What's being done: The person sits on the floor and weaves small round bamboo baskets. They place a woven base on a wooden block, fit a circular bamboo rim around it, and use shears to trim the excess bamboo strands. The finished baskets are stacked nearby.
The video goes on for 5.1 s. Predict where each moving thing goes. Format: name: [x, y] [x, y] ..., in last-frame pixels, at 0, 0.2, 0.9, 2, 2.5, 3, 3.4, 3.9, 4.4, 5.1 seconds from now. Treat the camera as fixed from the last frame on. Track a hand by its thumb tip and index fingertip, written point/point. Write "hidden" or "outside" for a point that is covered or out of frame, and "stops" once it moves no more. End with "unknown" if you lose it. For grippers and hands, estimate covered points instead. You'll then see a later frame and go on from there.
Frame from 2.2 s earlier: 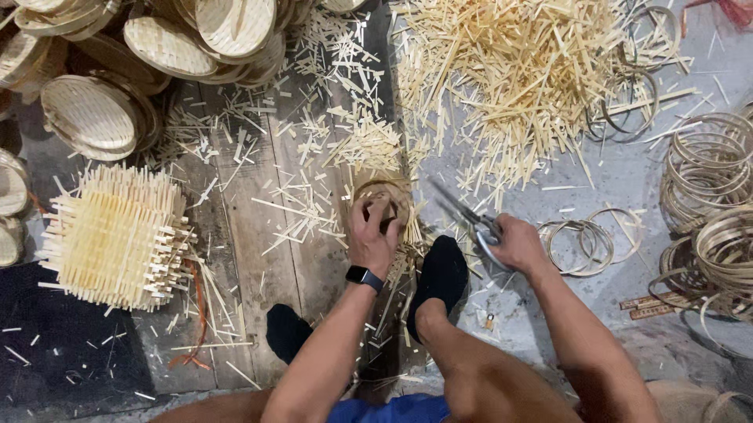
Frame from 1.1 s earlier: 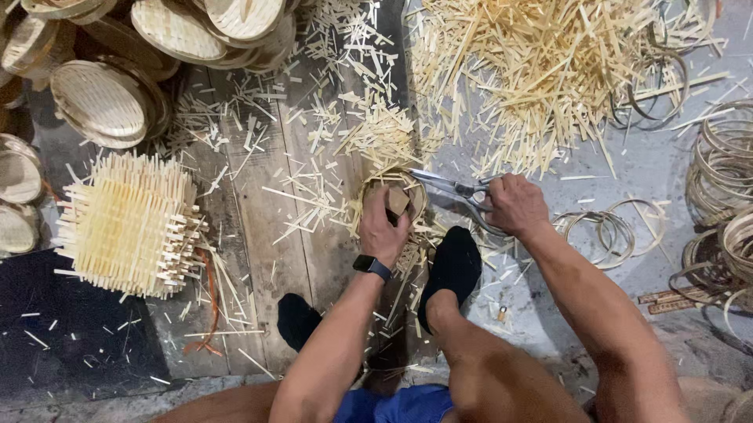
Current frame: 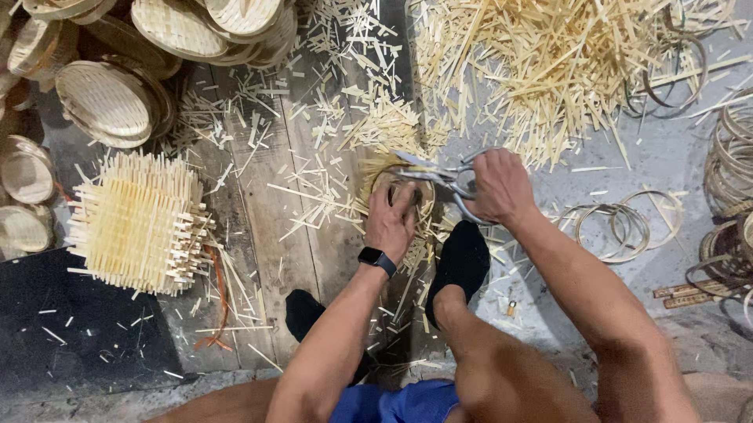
large metal shears: [448, 179] [460, 179] [454, 184] [450, 179] [452, 182] [460, 186] [454, 186] [503, 166] [450, 183] [524, 150]
round wooden mold with block handle: [402, 196] [402, 198] [401, 196] [403, 198] [404, 202] [405, 209] [407, 211] [406, 206] [405, 208] [405, 221]
small round bamboo basket: [400, 190] [399, 191] [399, 190] [401, 194] [402, 196] [403, 203] [405, 205] [406, 203] [402, 205] [405, 214]
left hand: [408, 212]/[411, 182] [402, 213]/[393, 179] [412, 214]/[416, 186] [410, 219]/[420, 187] [401, 224]/[415, 193] [398, 224]/[420, 203] [399, 227]/[420, 213] [401, 246]/[418, 205] [395, 233]/[412, 201] [385, 202]/[380, 192]
right hand: [465, 191]/[488, 171] [487, 187]/[500, 173] [462, 197]/[490, 177] [470, 190]/[489, 173] [470, 195]/[485, 174] [478, 198]/[500, 185] [484, 190]/[494, 180] [499, 183]/[531, 179] [481, 189]/[493, 179] [434, 210]/[436, 208]

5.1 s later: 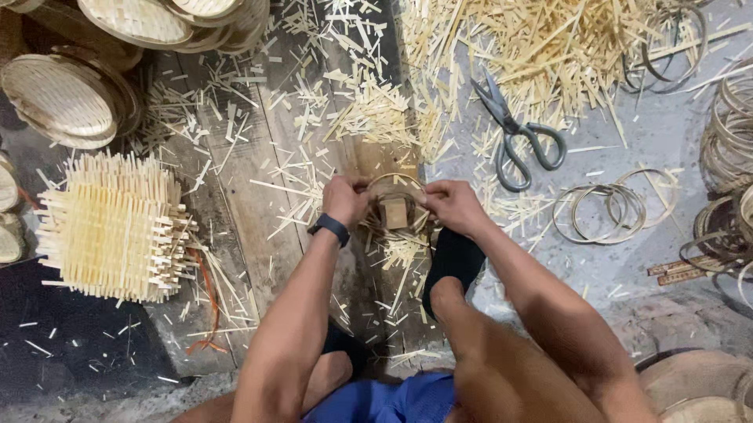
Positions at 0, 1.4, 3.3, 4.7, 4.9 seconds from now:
round wooden mold with block handle: [395, 209] [395, 209] [424, 212] [379, 187] [377, 187]
small round bamboo basket: [394, 203] [391, 209] [408, 197] hidden hidden
woven bamboo basket base: [112, 226] [112, 226] [112, 226] [77, 277] [221, 206]
left hand: [373, 192]/[368, 182] [368, 214]/[368, 209] [385, 170]/[392, 183] [80, 290]/[75, 297] [227, 223]/[209, 218]
right hand: [424, 197]/[426, 194] [418, 204]/[434, 189] [440, 197]/[427, 194] [419, 194]/[417, 209] [422, 178]/[417, 190]

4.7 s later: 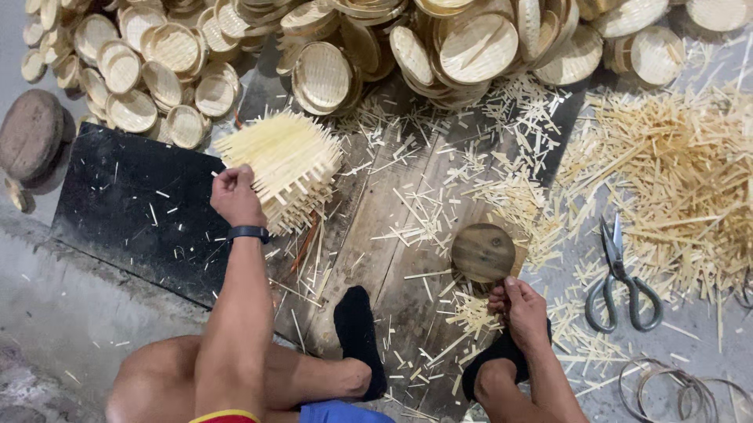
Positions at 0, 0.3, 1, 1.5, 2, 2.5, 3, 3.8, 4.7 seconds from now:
woven bamboo basket base: [278, 159] [415, 184] [509, 255] [529, 266] stops
circular bamboo rim: [675, 397] [675, 397] [675, 397] [675, 397] outside outside [593, 271] [549, 240] [521, 263]
left hand: [249, 167]/[242, 169] [374, 197]/[364, 185] [457, 247]/[449, 233] [428, 227]/[412, 210] [432, 224]/[418, 203] [595, 239]/[596, 307] [522, 210]/[536, 236] [507, 208]/[500, 217] [484, 246]/[481, 237]
right hand: [511, 280]/[499, 291] [526, 271]/[513, 277] [515, 275]/[519, 271] outside [704, 420]/[707, 414] [575, 322]/[596, 302] [594, 261]/[586, 246] [574, 257]/[567, 259] [544, 275]/[552, 271]

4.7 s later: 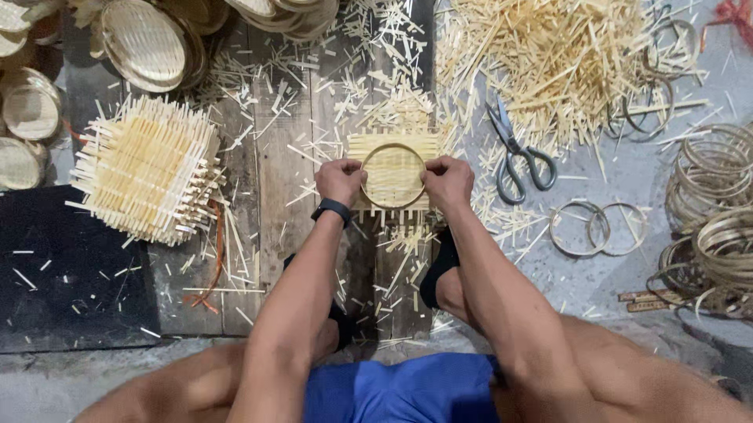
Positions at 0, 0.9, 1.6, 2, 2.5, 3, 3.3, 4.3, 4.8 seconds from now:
large metal shears: [515, 150] [515, 150] [515, 150] [515, 150] [515, 150] [515, 150] [501, 142] [470, 197] [455, 181]
woven bamboo basket base: [393, 173] [393, 173] [405, 170] [397, 163] [395, 173] [418, 171] [420, 177] [406, 150] [402, 149]
left hand: [363, 172]/[357, 165] [362, 175]/[355, 168] [399, 145]/[401, 141] [390, 138]/[385, 144] [389, 144]/[385, 149] [403, 189]/[408, 175] [397, 209]/[406, 184] [405, 174]/[386, 156] [409, 176]/[386, 158]
right hand: [424, 173]/[429, 167] [420, 174]/[426, 168] [389, 202]/[384, 216] [401, 178]/[403, 192] [413, 156]/[421, 170] [571, 144]/[582, 134] [501, 182]/[519, 165] [457, 216]/[481, 203] [468, 203]/[481, 190]

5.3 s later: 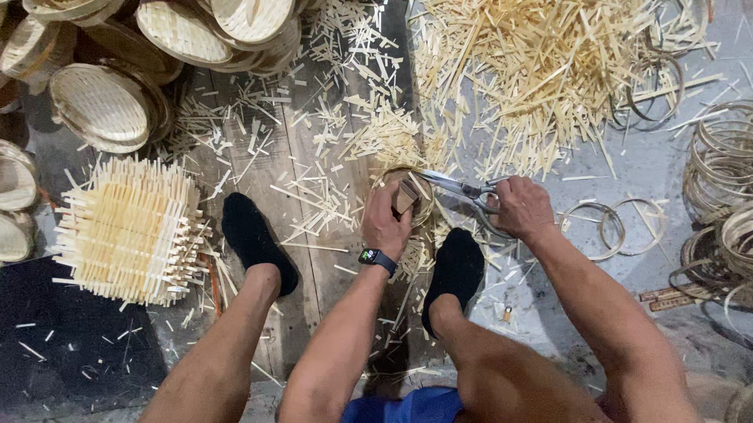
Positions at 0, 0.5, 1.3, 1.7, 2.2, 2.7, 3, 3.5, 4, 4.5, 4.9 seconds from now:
large metal shears: [468, 193] [458, 191] [460, 181] [448, 182] [443, 178] [445, 182] [437, 179] [457, 177] [471, 170] [516, 158] [516, 158]
round wooden mold with block handle: [404, 195] [398, 198] [397, 197] [390, 196] [387, 196] [391, 199] [396, 204] [396, 204] [398, 214] [401, 225] [401, 225]
woven bamboo basket base: [402, 193] [397, 195] [394, 194] [387, 194] [388, 192] [390, 196] [395, 201] [396, 201] [397, 210] [400, 226] [401, 225]
circular bamboo rim: [402, 195] [397, 197] [394, 196] [387, 196] [388, 194] [390, 198] [395, 202] [396, 202] [397, 211] [400, 226] [401, 225]
left hand: [406, 209]/[393, 184] [416, 208]/[403, 178] [402, 218]/[404, 187] [394, 210]/[395, 182] [399, 215]/[399, 182] [398, 214]/[402, 185] [396, 215]/[410, 193] [392, 224]/[411, 208] [395, 231]/[409, 224] [380, 207]/[375, 198] [380, 209]/[374, 203]
right hand: [486, 202]/[503, 191] [472, 200]/[491, 184] [477, 193]/[492, 181] [466, 191]/[484, 180] [468, 188]/[479, 175] [469, 192]/[484, 179] [450, 193]/[478, 177] [473, 192]/[491, 182] [486, 184]/[504, 176] [428, 211]/[431, 203] [425, 207]/[430, 208]

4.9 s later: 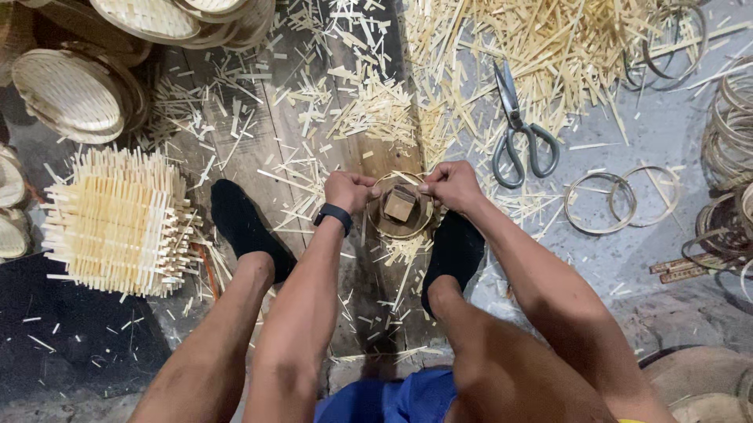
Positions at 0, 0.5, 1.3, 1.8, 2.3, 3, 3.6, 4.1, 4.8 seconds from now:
large metal shears: [516, 127] [516, 127] [516, 127] [516, 127] [516, 127] [516, 127] [517, 125] [505, 150] [459, 170]
round wooden mold with block handle: [399, 206] [393, 199] [410, 202] [418, 208] [449, 184] [439, 196] [386, 222] stops
woven bamboo basket base: [399, 206] [393, 200] [399, 196] [406, 194] [359, 182] [369, 173] [386, 183] [391, 175] [390, 175]
circular bamboo rim: [399, 206] [393, 200] [399, 196] [406, 194] [359, 182] [369, 173] [386, 183] [391, 175] [390, 175]
left hand: [377, 191]/[371, 185] [376, 212]/[382, 209] [399, 210]/[384, 211] [404, 192]/[397, 177] [325, 183]/[339, 190] [344, 172]/[341, 172] [357, 191]/[352, 185] [371, 180]/[366, 181] [367, 182]/[365, 181]
right hand: [422, 187]/[427, 187] [425, 205]/[426, 204] [417, 202]/[420, 211] [419, 201]/[415, 198] [475, 185]/[451, 186] [455, 195]/[443, 198] [483, 175]/[511, 157] [501, 191]/[513, 179] [470, 190]/[490, 177]

